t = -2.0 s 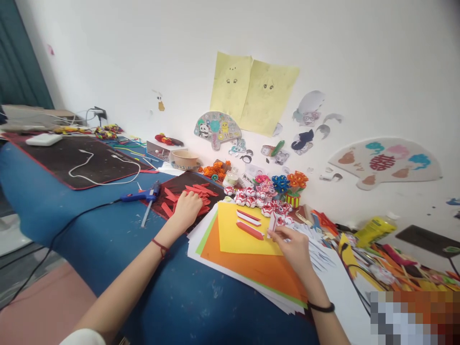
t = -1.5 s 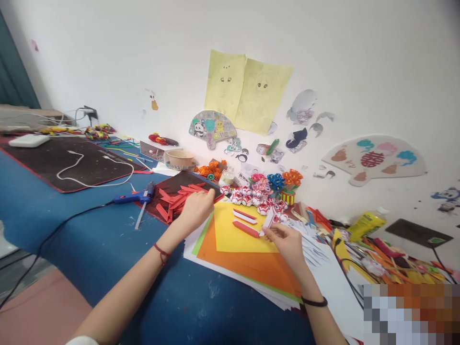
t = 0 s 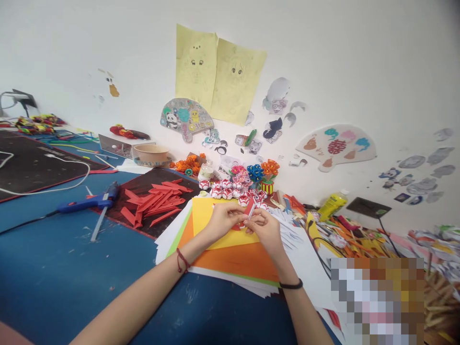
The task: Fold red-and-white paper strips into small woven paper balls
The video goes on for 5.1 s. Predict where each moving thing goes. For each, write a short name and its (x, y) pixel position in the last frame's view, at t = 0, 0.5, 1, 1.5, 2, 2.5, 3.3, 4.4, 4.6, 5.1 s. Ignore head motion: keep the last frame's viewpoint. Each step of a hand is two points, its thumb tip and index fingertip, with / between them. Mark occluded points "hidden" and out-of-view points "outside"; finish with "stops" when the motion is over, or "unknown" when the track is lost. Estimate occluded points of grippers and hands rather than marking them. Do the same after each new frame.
stack of red and white folded paper strips: (251, 214) (249, 219) (241, 223) (241, 224) (241, 223) (239, 224) (241, 221) (243, 226) (241, 226) (238, 227)
left hand: (251, 218)/(247, 218) (250, 225)/(243, 226) (245, 224)/(242, 226) (246, 226)/(241, 228) (245, 226)/(238, 229) (249, 222)/(241, 226) (246, 213)/(240, 221) (247, 214)/(243, 222) (247, 214)/(243, 223) (244, 210)/(233, 224)
right hand: (243, 220)/(251, 216) (238, 228)/(242, 231) (240, 231)/(234, 236) (238, 230)/(236, 240) (238, 230)/(236, 237) (238, 228)/(238, 237) (241, 223)/(245, 236) (241, 224)/(246, 239) (240, 225)/(243, 239) (237, 232)/(235, 239)

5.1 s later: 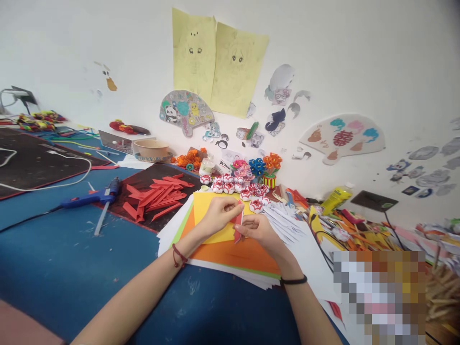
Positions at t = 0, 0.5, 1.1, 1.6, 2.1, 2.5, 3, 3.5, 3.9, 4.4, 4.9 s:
stack of red and white folded paper strips: (239, 221) (259, 207) (259, 207) (258, 208) (258, 208) (259, 207) (256, 206) (253, 209) stops
red folded paper strip: hidden hidden (236, 220) (235, 221) (235, 221) (235, 221) (239, 220) (239, 217) (244, 212) (244, 211) (238, 205)
right hand: (238, 226)/(236, 233) (253, 210)/(258, 219) (253, 209)/(257, 218) (253, 210)/(257, 218) (253, 210)/(257, 218) (252, 210)/(256, 217) (250, 212)/(251, 216) (245, 215)/(244, 214) (249, 211)/(250, 214) (248, 213)/(247, 212) (249, 214)/(242, 215)

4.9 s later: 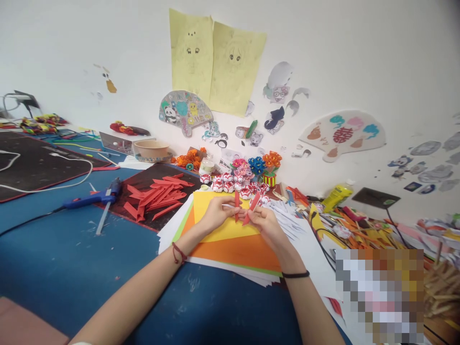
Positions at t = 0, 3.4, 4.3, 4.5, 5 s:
stack of red and white folded paper strips: (252, 207) (254, 209) (245, 206) (243, 207) (241, 211)
red folded paper strip: (237, 203) (236, 216) (240, 206) hidden hidden
left hand: (244, 209)/(242, 210) (234, 213)/(239, 210) (246, 204)/(241, 204) (247, 206)/(241, 206) (245, 208)/(241, 209)
right hand: (247, 211)/(241, 213) (250, 209)/(251, 214) (243, 209)/(243, 215) (241, 212)/(242, 215) (240, 215)/(238, 215)

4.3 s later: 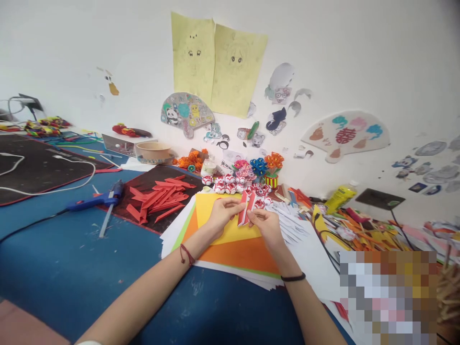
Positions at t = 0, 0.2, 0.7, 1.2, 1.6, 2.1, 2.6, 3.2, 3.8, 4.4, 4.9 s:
stack of red and white folded paper strips: (249, 208) (246, 210) (244, 213) (243, 213) (243, 215) (241, 218) (261, 207) stops
left hand: (249, 206)/(244, 207) (250, 208)/(244, 208) (248, 210)/(244, 212) (248, 212)/(243, 213) (249, 212)/(244, 210) (250, 209)/(245, 215) (230, 198)/(233, 199) (232, 204)/(231, 207) (235, 207)/(232, 206) (236, 208)/(234, 207) (234, 202)/(231, 202)
right hand: (246, 211)/(246, 217) (244, 214)/(245, 218) (243, 218)/(241, 217) (241, 219)/(240, 218) (241, 220)/(237, 225) (239, 223)/(238, 226) (258, 208)/(259, 217) stops

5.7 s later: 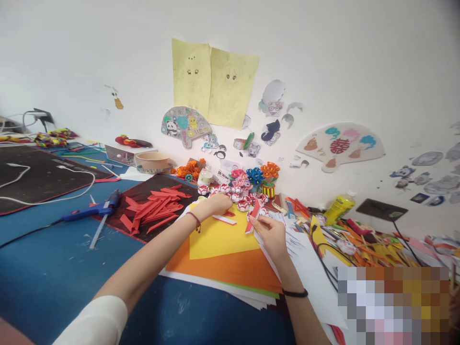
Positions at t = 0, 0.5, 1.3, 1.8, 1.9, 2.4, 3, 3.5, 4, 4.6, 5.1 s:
stack of red and white folded paper strips: (254, 217) (255, 216) (252, 215) (248, 215) (248, 214) (248, 217) (247, 217) (247, 216) (244, 216) (250, 214) (248, 215)
red folded paper strip: (229, 213) (241, 208) (245, 215) hidden hidden hidden hidden hidden hidden hidden hidden
left hand: (234, 212)/(227, 208) (239, 210)/(236, 214) (242, 221)/(239, 227) (241, 220)/(239, 226) (241, 224)/(243, 222) (248, 222)/(247, 222) (246, 220)/(246, 222) (242, 225)/(247, 217) (239, 218)/(236, 228) (242, 223)/(249, 214) (247, 219)/(248, 217)
right hand: (250, 218)/(250, 224) (252, 216)/(253, 227) (247, 217)/(248, 231) (246, 220)/(246, 233) (247, 220)/(246, 232) (250, 218)/(250, 230) (245, 220)/(246, 229) (248, 221)/(249, 233) (244, 222)/(242, 231) (248, 219)/(247, 229) (249, 219)/(248, 226)

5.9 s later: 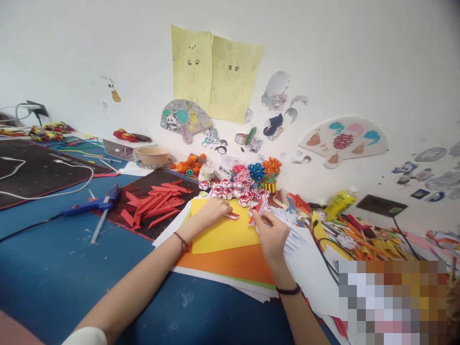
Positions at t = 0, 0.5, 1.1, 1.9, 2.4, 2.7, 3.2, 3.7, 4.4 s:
stack of red and white folded paper strips: (259, 209) (258, 209) (257, 210) (246, 214) (244, 217) stops
left hand: (239, 218)/(229, 217) (235, 218)/(227, 218) (229, 214)/(225, 218) (250, 215)/(245, 214) (248, 217)/(244, 216) (247, 222)/(247, 211) (246, 221)/(249, 217) (248, 219)/(248, 217) (248, 217)/(247, 218)
right hand: (256, 211)/(256, 218) (255, 212)/(255, 221) (253, 212)/(253, 220) (245, 216)/(250, 227) (244, 219)/(243, 224) (244, 220)/(244, 227) stops

